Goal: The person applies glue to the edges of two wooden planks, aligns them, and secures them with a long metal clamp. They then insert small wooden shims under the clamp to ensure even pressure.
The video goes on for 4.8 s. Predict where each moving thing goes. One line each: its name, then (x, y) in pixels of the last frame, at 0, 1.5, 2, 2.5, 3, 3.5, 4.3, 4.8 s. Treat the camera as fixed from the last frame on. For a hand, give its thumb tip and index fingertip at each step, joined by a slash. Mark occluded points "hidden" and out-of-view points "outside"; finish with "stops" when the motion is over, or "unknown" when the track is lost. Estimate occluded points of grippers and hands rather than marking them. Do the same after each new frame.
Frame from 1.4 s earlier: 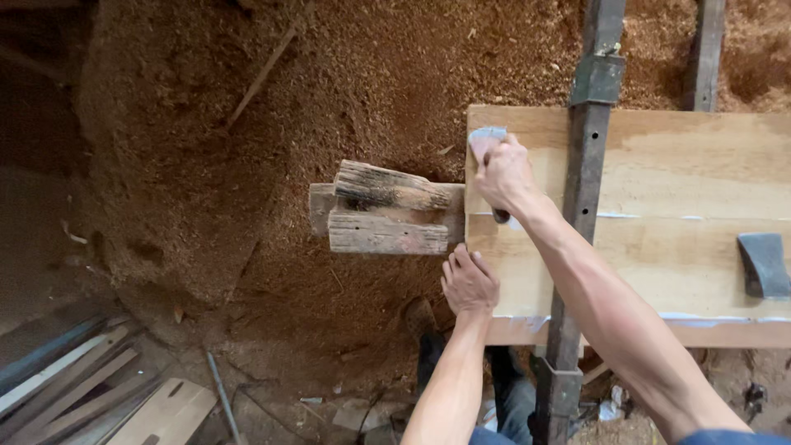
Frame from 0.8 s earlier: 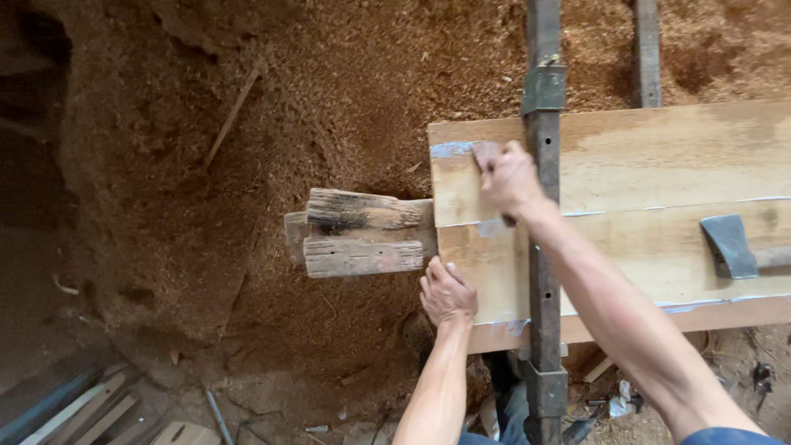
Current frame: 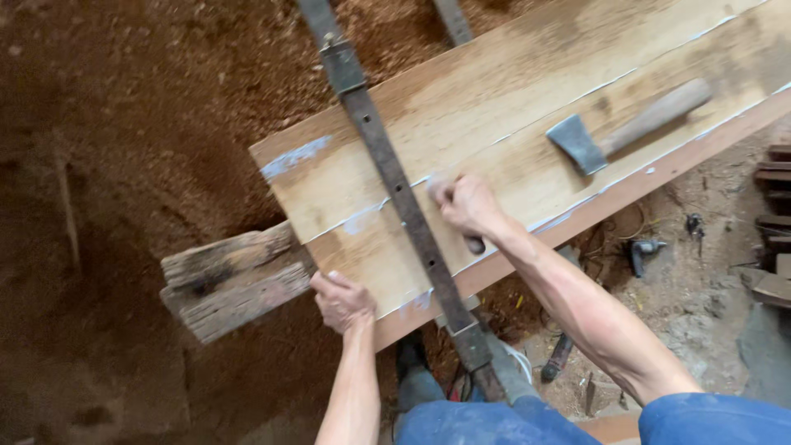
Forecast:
putty knife with wooden handle: (452, 210) (348, 261) (449, 191) (455, 207) (552, 247) (617, 235) (757, 126) (662, 74)
hatchet with wooden handle: (624, 133) (624, 133) (624, 133) (624, 133) (624, 133) (624, 133) (629, 134) (557, 131)
left hand: (335, 273)/(320, 274) (330, 271)/(333, 267) (327, 267)/(329, 264) (323, 267)/(328, 265) (321, 264)/(324, 268) (343, 266)/(333, 270) (598, 161)/(601, 134) (541, 162)/(536, 135)
right hand: (441, 198)/(441, 204) (322, 247)/(326, 246) (425, 175)/(437, 177) (423, 194)/(442, 205) (551, 234)/(549, 239) (607, 223)/(603, 228) (763, 107)/(745, 98) (660, 82)/(658, 71)

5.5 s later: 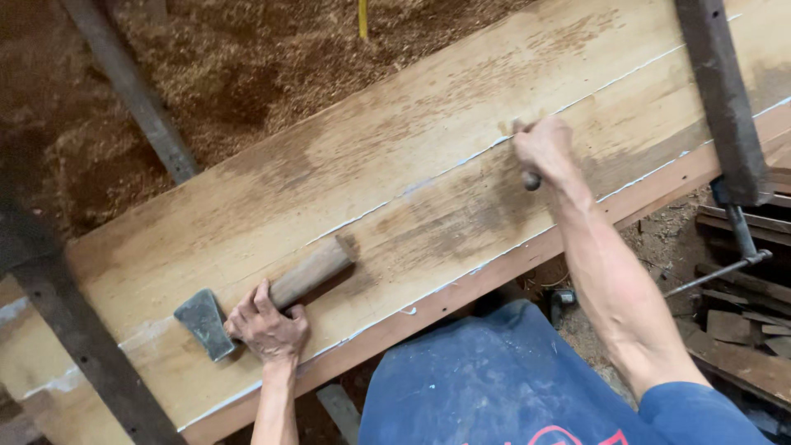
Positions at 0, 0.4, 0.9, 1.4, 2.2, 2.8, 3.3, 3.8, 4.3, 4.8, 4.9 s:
putty knife with wooden handle: (526, 155) (512, 180) (563, 116) (519, 138) (416, 230) (350, 225) (537, 147) (552, 108) (590, 88) (574, 123) (562, 126)
hatchet with wooden handle: (266, 300) (282, 296) (362, 158) (461, 73) stops
left hand: (291, 307)/(265, 280) (298, 303)/(282, 278) (382, 172)/(366, 139) (478, 97)/(469, 56) (317, 268)/(309, 273) (309, 267)/(307, 277) (312, 268)/(307, 272) (509, 150)/(508, 146) (489, 153)/(484, 153) (493, 145)/(485, 143) (495, 147)/(485, 145)
right hand: (513, 125)/(521, 144) (515, 158)/(509, 167) (582, 96)/(581, 100) (540, 143)/(537, 125) (390, 221)/(389, 220) (320, 252)/(322, 246) (522, 155)/(526, 154) (571, 106)/(563, 97) (628, 91)/(617, 72) (609, 126)/(610, 109) (603, 136)/(601, 120)

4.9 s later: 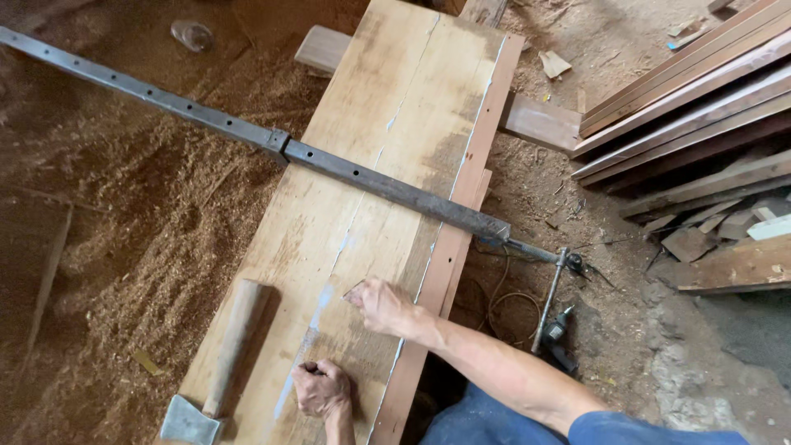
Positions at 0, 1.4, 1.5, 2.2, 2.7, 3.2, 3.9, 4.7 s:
putty knife with wooden handle: (363, 298) (383, 317) stops
hatchet with wooden handle: (224, 367) (312, 413) (360, 408) (662, 217) (661, 175) (594, 115) (581, 77) (561, 71)
left hand: (319, 362)/(311, 367) (314, 435)/(315, 395) (357, 426)/(364, 395) (602, 197)/(599, 187) (507, 143)/(505, 153) (486, 154)/(480, 156) (512, 90)/(504, 97) (522, 90)/(502, 95)
right hand: (365, 313)/(359, 300) (448, 357)/(437, 355) (441, 357)/(426, 363) (681, 261)/(647, 222) (668, 206)/(647, 176) (611, 132)/(591, 114) (588, 94)/(579, 78) (566, 84)/(561, 74)

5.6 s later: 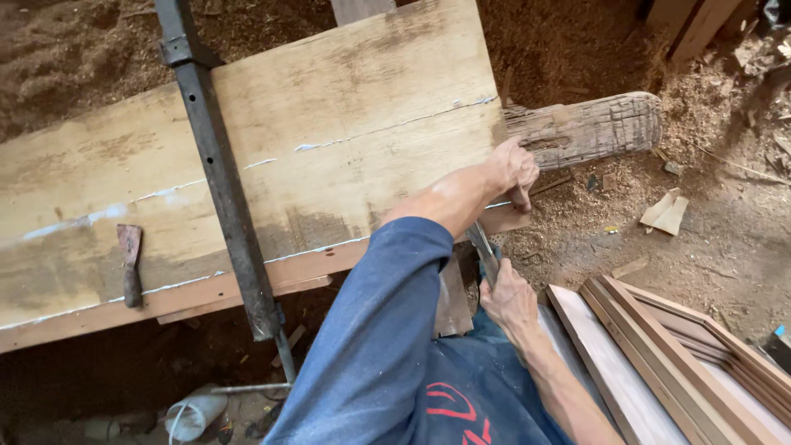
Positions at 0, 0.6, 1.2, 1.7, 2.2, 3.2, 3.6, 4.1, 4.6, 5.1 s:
hatchet with wooden handle: (489, 263) (522, 288) (477, 258) (507, 230) (460, 105) (457, 94) stops
left hand: (517, 134)/(513, 153) (530, 123)/(518, 147) (522, 144)/(518, 163) (484, 142)/(467, 115) (279, 305)/(271, 301) (222, 301)/(205, 309) (227, 306)/(210, 311) (235, 322)/(217, 326) (239, 319)/(221, 324) (217, 320)/(215, 311)
right hand: (487, 278)/(502, 268) (502, 296)/(515, 278) (472, 282)/(489, 270) (485, 267)/(494, 245) (411, 169)/(429, 132) (323, 321)/(319, 312) (354, 318)/(354, 306) (379, 385)/(382, 375) (294, 383)/(306, 363) (273, 383)/(281, 379)

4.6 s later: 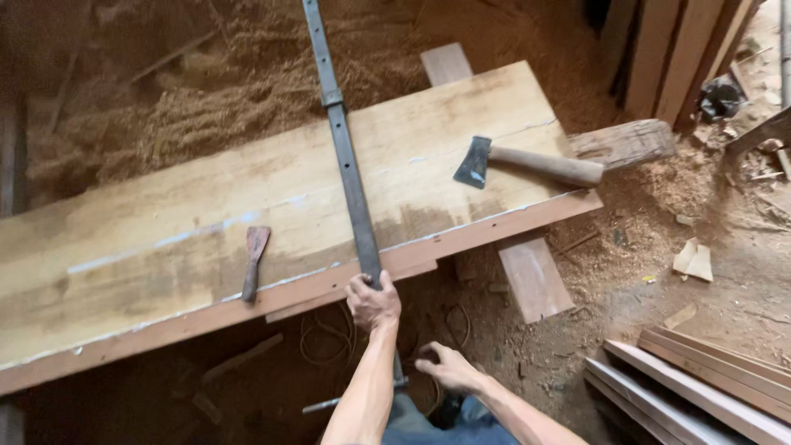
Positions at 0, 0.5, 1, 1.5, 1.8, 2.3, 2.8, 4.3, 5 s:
metal clamp screw T-handle: (340, 400) (358, 384) (411, 367) (419, 355) (424, 359) (418, 373) (411, 371) (380, 371) (383, 373)
left hand: (387, 270)/(369, 276) (367, 272)/(356, 274) (376, 368)/(368, 372) (385, 350)/(379, 366) (392, 352)/(386, 364) (393, 351)/(389, 366) (392, 354)/(389, 370) (405, 375)/(369, 345) (411, 336)/(400, 352)
right hand: (420, 360)/(423, 349) (389, 374)/(392, 377) (433, 351)/(431, 351) (457, 318)/(456, 332) (459, 323)/(460, 336) (434, 348)/(433, 362) (418, 361)/(420, 375) (385, 381)/(379, 365) (391, 354)/(402, 347)

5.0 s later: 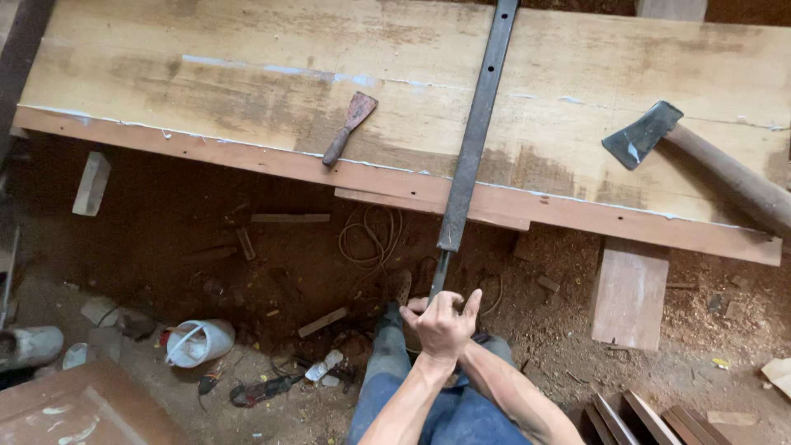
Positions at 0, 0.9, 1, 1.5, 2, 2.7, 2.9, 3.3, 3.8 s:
metal clamp screw T-handle: (426, 307) (430, 318) (426, 316) (437, 318) (432, 316) (424, 329) (429, 326) (453, 327) (435, 327)
left hand: (479, 291)/(460, 300) (417, 268)/(412, 274) (431, 272)/(425, 279) (432, 199)/(452, 210) (451, 189)/(463, 204) (446, 188)/(459, 203) (446, 190)/(459, 205) (447, 189)/(460, 209) (442, 197)/(455, 213)
right hand: (441, 293)/(457, 294) (439, 331)/(450, 324) (440, 324)/(435, 330) (458, 322)/(454, 314) (415, 312)/(408, 304) (437, 303)/(440, 290) (462, 338)/(463, 337) (451, 338)/(454, 331) (380, 317)/(389, 296)

